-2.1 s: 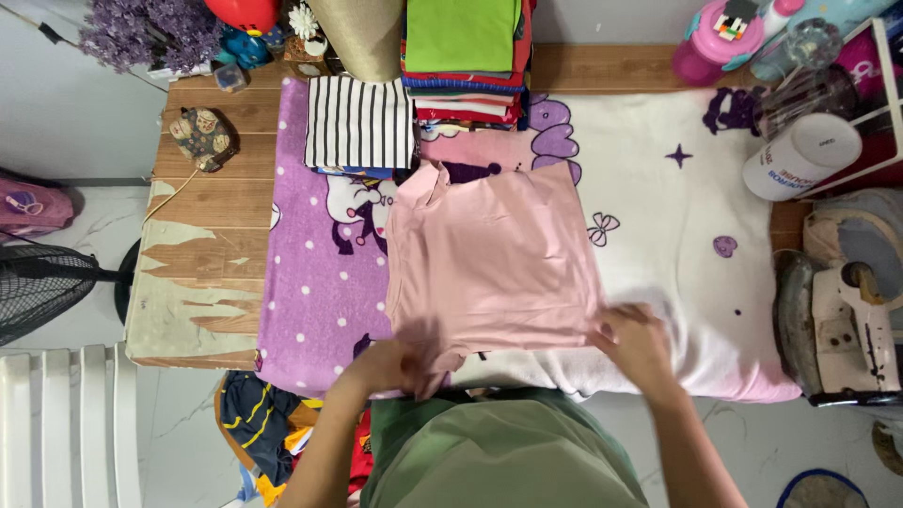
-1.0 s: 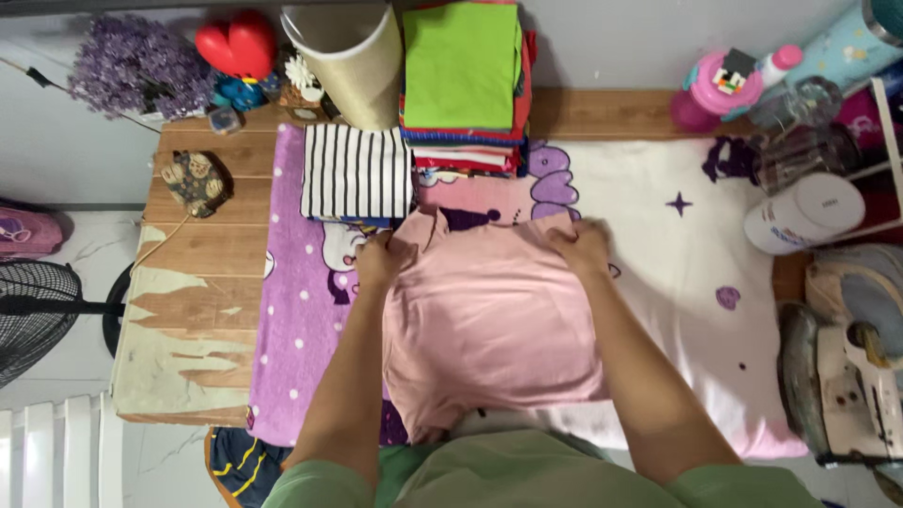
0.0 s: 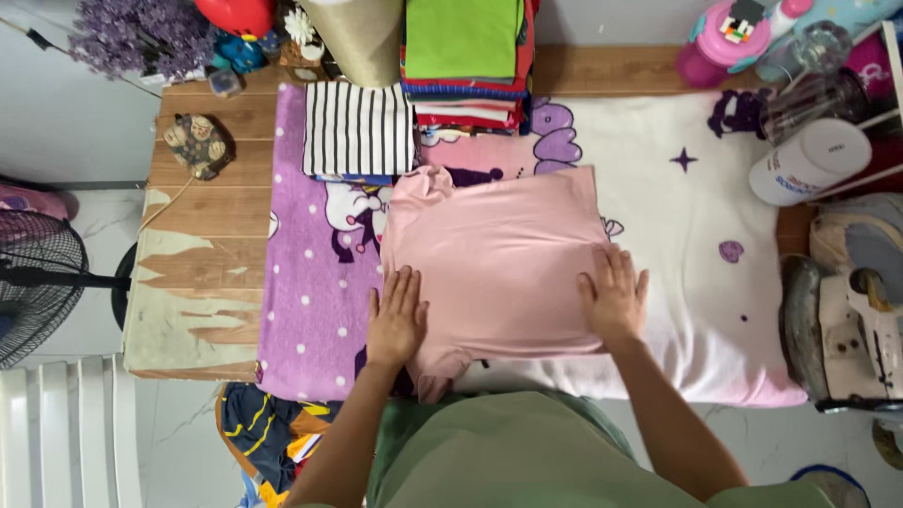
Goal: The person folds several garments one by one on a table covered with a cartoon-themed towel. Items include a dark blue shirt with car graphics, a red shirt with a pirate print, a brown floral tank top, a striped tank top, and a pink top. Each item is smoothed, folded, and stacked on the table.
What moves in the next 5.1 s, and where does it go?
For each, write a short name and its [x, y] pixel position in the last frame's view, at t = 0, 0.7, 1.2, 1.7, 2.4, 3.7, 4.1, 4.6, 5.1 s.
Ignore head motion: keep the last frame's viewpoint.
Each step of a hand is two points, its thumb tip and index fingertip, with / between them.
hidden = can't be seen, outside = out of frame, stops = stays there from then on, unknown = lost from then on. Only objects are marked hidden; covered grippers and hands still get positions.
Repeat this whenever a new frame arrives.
pink top: [497, 268] [496, 267] [491, 241] [491, 238] [501, 238] [497, 266] [497, 266] [505, 268] [534, 258]
left hand: [425, 305]/[416, 273] [410, 354]/[417, 350] [414, 281]/[406, 283] [469, 310]/[469, 272] [428, 181]/[425, 144] [456, 259]/[443, 231] [396, 242]/[378, 219] [420, 277]/[403, 264] [473, 255]/[475, 248]
right hand: [581, 283]/[598, 254] [592, 329]/[589, 318] [593, 271]/[601, 276] [517, 290]/[517, 275] [569, 180]/[559, 153] [480, 250]/[483, 219] [573, 232]/[593, 207] [439, 302]/[444, 276] [545, 261]/[546, 251]

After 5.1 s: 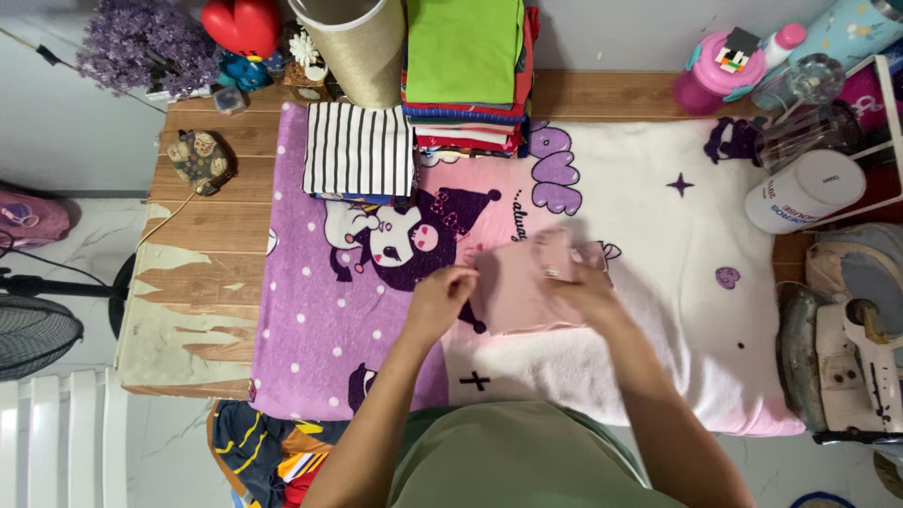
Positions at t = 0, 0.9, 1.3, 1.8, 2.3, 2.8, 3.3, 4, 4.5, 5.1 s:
pink top: [533, 286] [565, 290] [558, 291] [412, 236] [359, 169] [369, 151] stops
navy Nirvana T-shirt: [247, 443] [247, 443] [247, 443] [247, 443] [247, 443] [247, 443] [247, 443] [258, 427] [154, 499] [251, 286]
bunch of orange, red and yellow clothes: [299, 463] [299, 463] [299, 463] [299, 463] [299, 463] [299, 463] [299, 463] [256, 478] outside [47, 461]
left hand: [473, 283]/[475, 276] [532, 304]/[503, 261] [526, 310]/[507, 284] [366, 244]/[357, 232] [302, 184]/[296, 175] [261, 288]/[258, 275] [231, 503]/[213, 505] [295, 453]/[283, 466] outside [279, 356]/[215, 335]
right hand: [545, 288]/[546, 278] [541, 292]/[551, 262] [591, 280]/[614, 279] [452, 221]/[459, 203] [396, 168]/[412, 166] [390, 264]/[394, 258] [297, 441]/[290, 421] [302, 442]/[290, 414] [239, 495]/[221, 459] [374, 360]/[371, 324]

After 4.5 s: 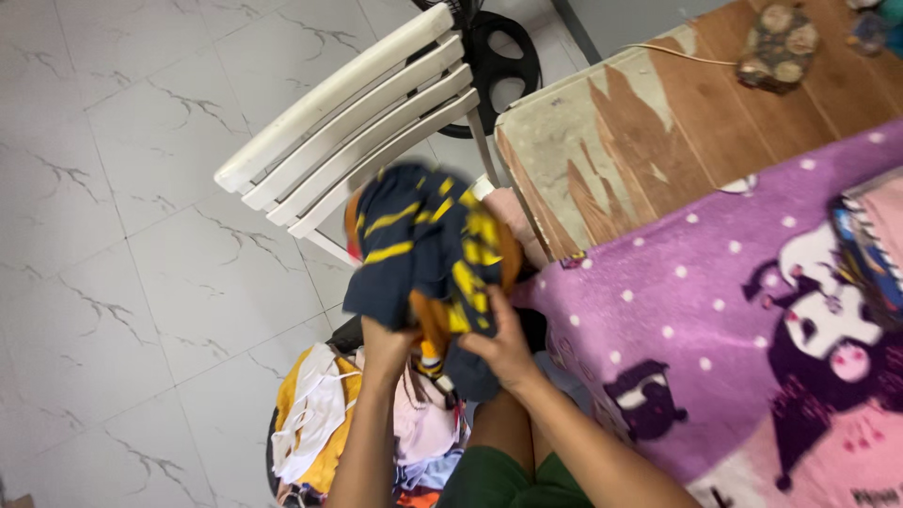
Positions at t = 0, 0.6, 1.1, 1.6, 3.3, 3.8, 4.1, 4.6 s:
navy Nirvana T-shirt: [420, 251] [671, 220] [700, 210] [852, 189] outside outside outside [780, 504]
bunch of orange, red and yellow clothes: [435, 305] [770, 340] hidden hidden hidden hidden hidden outside
left hand: [426, 324]/[414, 293] [603, 291]/[596, 211] [678, 341]/[681, 328] outside outside [591, 444]/[563, 426] [717, 377]/[705, 350] [656, 331]/[698, 284]
right hand: [464, 338]/[474, 288] [640, 394]/[668, 364] [694, 460]/[696, 443] outside/[795, 501] outside outside outside outside

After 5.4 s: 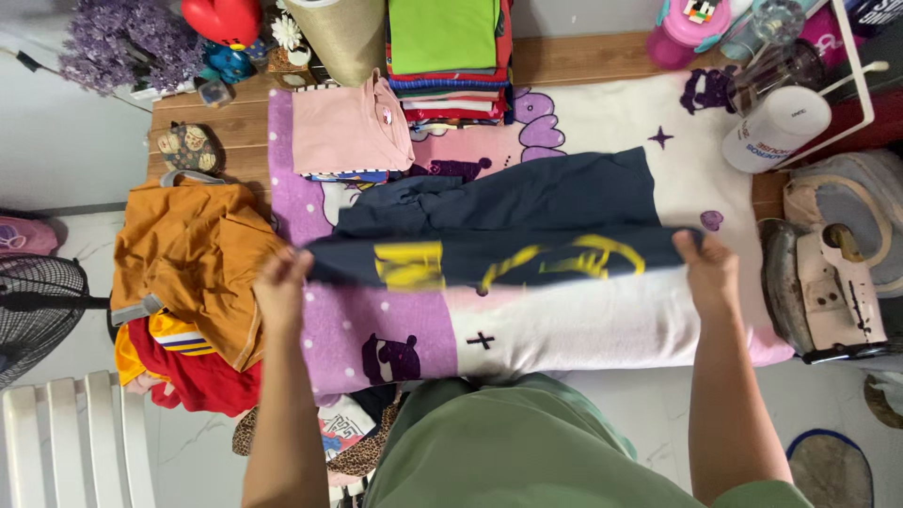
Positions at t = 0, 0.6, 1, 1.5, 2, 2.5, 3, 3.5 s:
navy Nirvana T-shirt: [501, 226] [457, 283] [529, 263] [505, 219] [474, 216] [492, 229] [500, 261] [496, 253]
left hand: [311, 255]/[305, 254] [102, 318]/[110, 296] [256, 255]/[258, 247] [223, 147]/[215, 158] [216, 293]/[202, 277] [371, 332]/[347, 316] [340, 361]/[327, 349] [359, 297]/[352, 294]
right hand: [682, 238]/[684, 252] [873, 197]/[865, 186] [854, 201]/[841, 200] [819, 128]/[808, 117] [752, 238]/[750, 231] [677, 323]/[676, 290] [653, 336]/[663, 311] [656, 297]/[659, 288]

